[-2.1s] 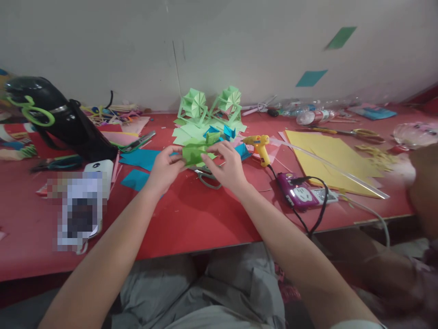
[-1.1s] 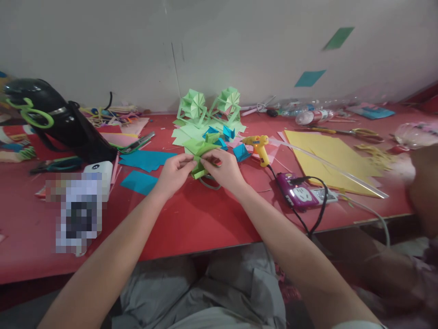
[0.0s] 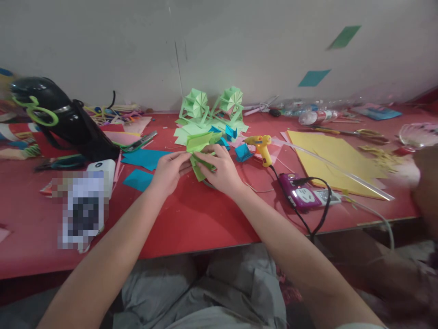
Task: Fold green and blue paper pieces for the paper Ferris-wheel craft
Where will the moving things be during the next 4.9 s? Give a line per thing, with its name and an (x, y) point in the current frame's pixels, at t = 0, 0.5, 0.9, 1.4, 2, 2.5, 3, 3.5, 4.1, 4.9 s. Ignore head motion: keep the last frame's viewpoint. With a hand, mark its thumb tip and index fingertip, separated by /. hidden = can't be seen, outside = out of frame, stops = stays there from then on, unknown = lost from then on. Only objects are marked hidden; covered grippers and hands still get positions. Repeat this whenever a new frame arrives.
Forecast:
lime green folded paper piece: (201, 154) (198, 153) (195, 151) (199, 150) (202, 154) (197, 172) (199, 183) (195, 167) (198, 163) (192, 157)
left hand: (194, 153)/(192, 154) (193, 150)/(191, 152) (189, 149)/(188, 151) (191, 150)/(188, 152) (202, 162)/(201, 148) (197, 162)/(199, 161) (203, 168)/(202, 169) (195, 157)/(193, 155) (194, 156)/(194, 153) (186, 147)/(185, 148)
right hand: (200, 162)/(191, 155) (198, 164)/(191, 153) (193, 167)/(188, 153) (207, 159)/(207, 140) (222, 159)/(213, 142) (212, 162)/(200, 155) (203, 165)/(196, 165) (208, 156)/(211, 148) (196, 164)/(201, 162) (202, 158)/(209, 155)

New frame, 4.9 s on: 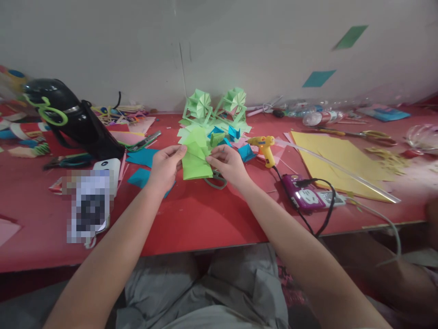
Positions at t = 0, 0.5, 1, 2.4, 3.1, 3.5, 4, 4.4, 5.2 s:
lime green folded paper piece: (196, 157) (197, 155) (196, 159) (198, 162) (194, 160) (193, 158) (203, 160) (202, 159) (203, 146)
left hand: (190, 146)/(189, 148) (200, 156)/(194, 148) (191, 148)/(192, 146) (195, 152)/(192, 143) (191, 148)/(188, 142) (191, 149)/(188, 142) (193, 154)/(194, 149) (198, 159)/(190, 149) (200, 161)/(191, 150)
right hand: (205, 158)/(212, 155) (204, 160)/(211, 155) (203, 160)/(214, 156) (200, 161)/(215, 172) (201, 159)/(208, 170) (202, 158)/(205, 163) (215, 159)/(211, 156) (216, 154)/(210, 148) (201, 158)/(203, 156)

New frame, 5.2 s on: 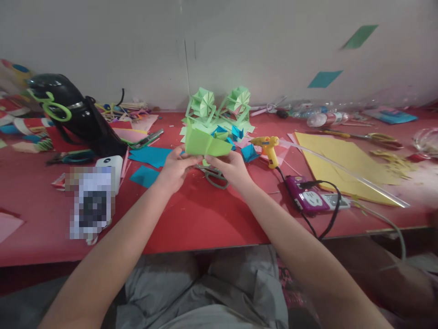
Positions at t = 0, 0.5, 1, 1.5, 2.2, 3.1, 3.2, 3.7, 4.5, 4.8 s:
lime green folded paper piece: (207, 145) (207, 148) (201, 162) (200, 166) (198, 168) (206, 172) (207, 172) (207, 170) stops
left hand: (204, 160)/(194, 148) (179, 145)/(179, 135) (204, 160)/(202, 154) (203, 159)/(202, 154) (197, 152)/(194, 154) (208, 162)/(211, 150) (208, 163)/(210, 149) (206, 162)/(212, 159) (207, 164)/(211, 158) (204, 162)/(209, 159)
right hand: (205, 157)/(206, 155) (215, 152)/(219, 157) (205, 162)/(211, 166) (207, 162)/(210, 159) (210, 163)/(206, 156) (205, 160)/(208, 163) (207, 158)/(210, 161) (207, 161)/(213, 162) stops

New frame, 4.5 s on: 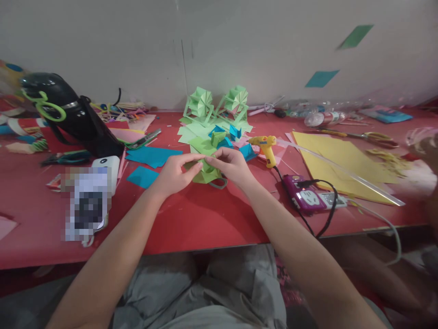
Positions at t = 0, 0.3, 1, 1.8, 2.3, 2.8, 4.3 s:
lime green folded paper piece: (205, 167) (204, 167) (201, 165) (204, 165) (203, 163) (203, 160) (199, 160)
left hand: (204, 164)/(209, 158) (201, 162)/(207, 159) (201, 159)/(203, 158) (204, 163)/(205, 158) (203, 157)/(199, 153) (198, 157)/(197, 151) (198, 155)/(195, 152)
right hand: (205, 159)/(213, 162) (205, 158)/(212, 163) (200, 167)/(202, 162) (205, 160)/(206, 161) (205, 157)/(209, 154) (210, 150)/(216, 161) (207, 153)/(212, 167)

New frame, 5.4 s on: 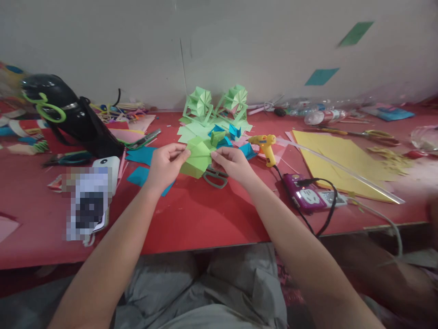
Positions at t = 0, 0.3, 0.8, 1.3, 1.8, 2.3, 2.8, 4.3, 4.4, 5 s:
lime green folded paper piece: (197, 158) (197, 158) (200, 161) (201, 162) (200, 161) (198, 158) (198, 160) (201, 165) (202, 167) (203, 169)
left hand: (191, 153)/(189, 151) (193, 153)/(189, 150) (200, 155)/(194, 153) (205, 160)/(200, 155) (206, 161)/(200, 154) (204, 159)/(198, 151) (199, 156)/(197, 152) (205, 162)/(202, 158) (207, 164)/(205, 159) (209, 168)/(207, 156)
right hand: (209, 152)/(214, 163) (209, 153)/(213, 160) (207, 153)/(214, 163) (206, 153)/(216, 163) (201, 158)/(215, 165) stops

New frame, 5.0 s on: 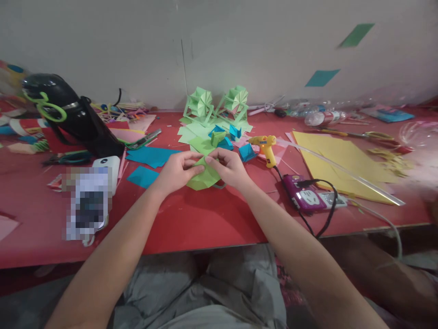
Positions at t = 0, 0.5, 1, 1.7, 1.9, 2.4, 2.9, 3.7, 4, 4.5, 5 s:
lime green folded paper piece: (204, 169) (205, 174) (200, 164) (206, 169) (204, 160) (201, 158) (201, 158) (202, 158) (202, 159) (197, 158) (199, 155)
left hand: (209, 169)/(207, 156) (212, 171)/(209, 161) (203, 158)/(197, 153) (205, 164)/(203, 157) (202, 160)/(197, 160) (198, 160)/(194, 158) (199, 161)/(196, 158) (200, 161)/(197, 156) (200, 161)/(197, 157) (199, 161)/(196, 157) (195, 157)/(196, 155)
right hand: (205, 157)/(209, 164) (203, 157)/(212, 166) (206, 154)/(213, 163) (201, 163)/(202, 165) (203, 155)/(206, 163) (210, 153)/(216, 149) (214, 154)/(216, 157) (216, 151)/(217, 156) (214, 152)/(217, 156) (202, 167)/(196, 161) (206, 165)/(197, 165)

